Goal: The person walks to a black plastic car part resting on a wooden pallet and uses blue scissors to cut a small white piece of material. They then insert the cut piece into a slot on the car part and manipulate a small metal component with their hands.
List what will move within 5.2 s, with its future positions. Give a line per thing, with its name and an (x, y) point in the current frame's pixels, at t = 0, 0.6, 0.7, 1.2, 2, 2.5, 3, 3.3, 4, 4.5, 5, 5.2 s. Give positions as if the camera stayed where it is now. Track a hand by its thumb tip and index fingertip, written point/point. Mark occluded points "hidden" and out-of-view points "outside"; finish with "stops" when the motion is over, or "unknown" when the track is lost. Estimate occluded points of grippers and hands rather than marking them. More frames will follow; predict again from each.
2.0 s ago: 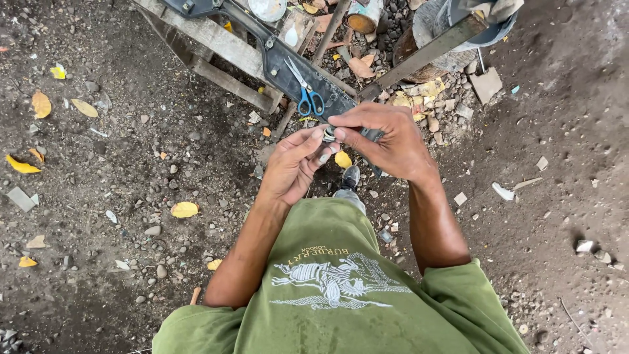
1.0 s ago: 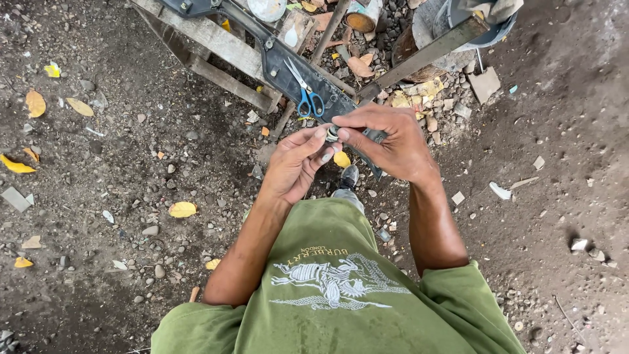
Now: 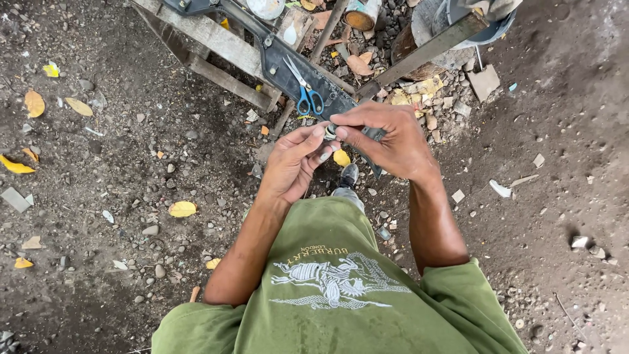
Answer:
small metal component with white bands: (330, 132) (329, 132) (330, 133) (331, 135) (325, 131) (322, 132) (322, 132) (321, 134) (320, 132) (320, 130) stops
left hand: (315, 131)/(327, 125) (314, 132)/(326, 125) (315, 133)/(327, 125) (315, 134)/(325, 129) (310, 132)/(320, 131) (307, 134)/(317, 133) (305, 136)/(313, 133) (305, 135)/(313, 135) (303, 135)/(311, 131) (304, 135)/(312, 130) (303, 131)/(310, 128) (301, 131)/(309, 128)
right hand: (339, 135)/(332, 118) (339, 134)/(332, 119) (340, 135)/(333, 120) (340, 137)/(333, 122) (335, 137)/(326, 122) (328, 144)/(320, 116) (328, 143)/(324, 113) (326, 145)/(324, 114) (325, 142)/(322, 112) (324, 140)/(323, 112) (321, 138)/(320, 106) (321, 137)/(319, 106)

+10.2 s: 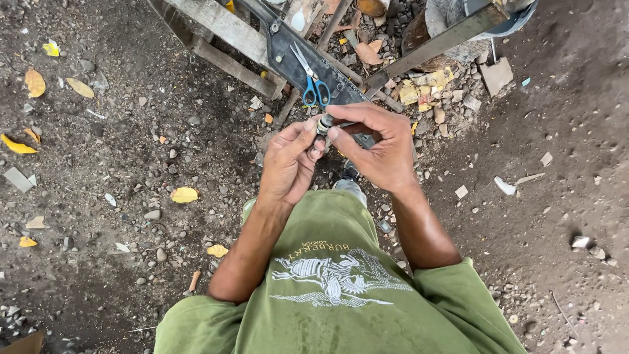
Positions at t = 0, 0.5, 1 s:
right hand: (334, 132)/(332, 108) (338, 133)/(340, 113) (340, 133)/(342, 116)

